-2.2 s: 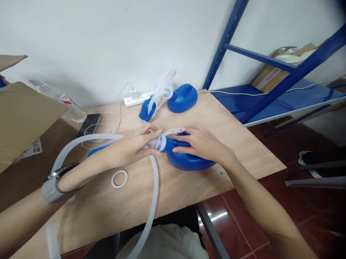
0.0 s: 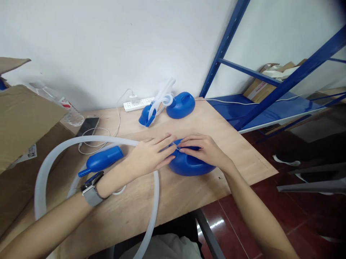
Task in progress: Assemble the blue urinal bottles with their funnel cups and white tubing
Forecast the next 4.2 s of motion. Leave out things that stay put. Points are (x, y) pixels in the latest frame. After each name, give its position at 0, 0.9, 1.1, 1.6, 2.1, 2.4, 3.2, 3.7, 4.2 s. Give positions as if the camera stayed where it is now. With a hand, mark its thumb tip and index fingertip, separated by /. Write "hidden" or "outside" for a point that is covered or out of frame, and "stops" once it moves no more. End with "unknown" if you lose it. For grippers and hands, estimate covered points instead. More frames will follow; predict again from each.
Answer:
blue urinal bottle: (192, 161) (193, 161) (196, 162) (198, 162) (197, 163) (197, 163) (199, 165) (202, 154) (203, 146)
long white tubing with cap: (40, 201) (76, 187) (84, 184) (90, 181) (70, 188) (59, 199) outside (109, 193) (109, 193)
left hand: (175, 157)/(175, 148) (176, 158)/(173, 148) (176, 158)/(171, 147) (175, 158)/(173, 148) (176, 159)/(174, 149) (176, 159)/(174, 150) (174, 162)/(178, 147) (120, 199)/(120, 184) outside
right hand: (180, 149)/(176, 149) (180, 153)/(175, 153) (180, 154)/(174, 151) (181, 155)/(175, 152) (181, 153)/(175, 152) (179, 152)/(176, 152) (179, 149)/(177, 148) (190, 137)/(189, 136) (195, 131)/(196, 131)

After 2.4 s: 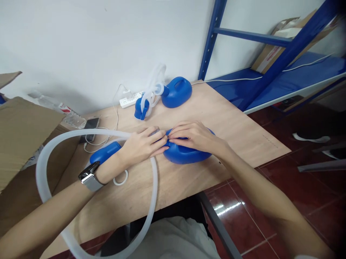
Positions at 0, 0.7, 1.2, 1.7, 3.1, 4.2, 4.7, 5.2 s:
blue urinal bottle: (188, 150) (190, 150) (195, 138) (198, 131) (198, 123) stops
long white tubing with cap: (44, 191) (14, 248) (87, 174) stops
blue funnel cup: (105, 153) (105, 153) (105, 153) (105, 153) (105, 153) (132, 136) (142, 134) (141, 140)
white plastic ring: (121, 177) (121, 177) (121, 177) (121, 177) hidden (121, 139) (132, 133) (132, 135)
left hand: (168, 148)/(165, 140) (166, 151)/(169, 136) (123, 189)/(123, 176) (19, 248)/(22, 230) (107, 174)/(109, 161) (125, 145)/(118, 127) (134, 140)/(133, 121) (139, 142)/(134, 123)
right hand: (170, 140)/(168, 141) (170, 137)/(169, 137) (181, 125)/(182, 123) (187, 118)/(191, 117) (153, 224)/(129, 238) (122, 143)/(124, 128) (135, 142)/(131, 126) (132, 147)/(134, 127)

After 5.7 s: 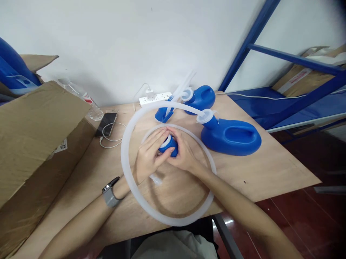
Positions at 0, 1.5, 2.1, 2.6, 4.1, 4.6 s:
blue funnel cup: (170, 146) (175, 145) (176, 145) (176, 151) (182, 143) (182, 136)
white plastic ring: (165, 140) (172, 140) (174, 135) (178, 131) (180, 124) hidden
left hand: (172, 148)/(174, 131) (171, 149)/(170, 140) (176, 158)/(172, 129) (181, 177)/(172, 126) (146, 172)/(148, 168) (157, 160)/(153, 165)
right hand: (163, 150)/(165, 127) (165, 152)/(171, 136) (168, 152)/(172, 128) (178, 137)/(169, 129) (180, 125)/(172, 128) (188, 122)/(183, 126)

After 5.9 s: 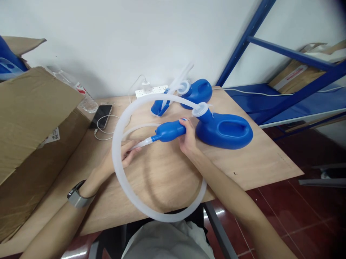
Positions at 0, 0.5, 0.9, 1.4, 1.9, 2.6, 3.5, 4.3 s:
long white tubing with cap: (123, 181) (121, 174) (122, 173) (123, 181) (115, 191) (118, 194) (122, 174) (125, 174)
blue funnel cup: (170, 131) (167, 131) (166, 132) (167, 135) (169, 133) (165, 136) (167, 137) (169, 138)
white plastic ring: (185, 124) (182, 123) (184, 124) (183, 125) (184, 124) (180, 126) (184, 129) (189, 131)
left hand: (138, 147)/(142, 145) (137, 146)/(138, 144) (138, 147)/(133, 153) (139, 150)/(132, 155) (141, 150)/(140, 143) (137, 149)/(139, 147) (144, 149)/(145, 144) (150, 149)/(143, 155)
right hand: (180, 120)/(183, 120) (174, 119)/(175, 121) (170, 123)/(174, 122) (169, 125)/(172, 125) (173, 122)/(175, 123) (169, 123)/(171, 126) (171, 126)/(174, 128) (173, 130)/(177, 127)

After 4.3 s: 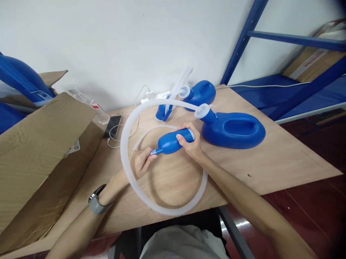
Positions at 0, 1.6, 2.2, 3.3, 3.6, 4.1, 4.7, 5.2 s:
blue funnel cup: (173, 142) (174, 139) hidden (176, 133) stops
white plastic ring: (192, 134) (192, 131) hidden (192, 126) (193, 126) (192, 126) (191, 127) (196, 130)
left hand: (155, 154)/(149, 160) (164, 150)/(154, 150) (144, 156)/(138, 142) (142, 148)/(144, 140) (150, 145)/(151, 136) (157, 146)/(157, 137) (155, 144)/(157, 139) (159, 140)/(159, 140)

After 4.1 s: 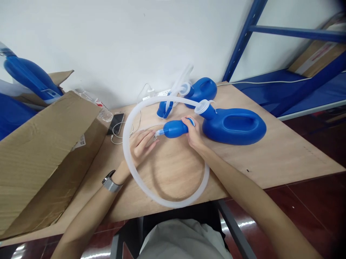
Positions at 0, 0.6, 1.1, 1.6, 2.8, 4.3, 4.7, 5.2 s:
white plastic ring: (192, 122) (191, 123) (195, 125) (194, 130) (191, 126) stops
left hand: (158, 141)/(157, 132) (155, 139)/(157, 134) (159, 135)/(159, 135) (162, 136)/(159, 139) (159, 137)/(160, 135) (156, 132)/(155, 133) (157, 132)/(156, 133) (160, 135)/(158, 138)
right hand: (182, 117)/(183, 121) (181, 118)/(181, 122) (183, 121)/(185, 122) (180, 129)/(183, 126) (178, 124)/(181, 123) (178, 122)/(181, 124) (178, 123)/(181, 123) (177, 124)/(180, 124)

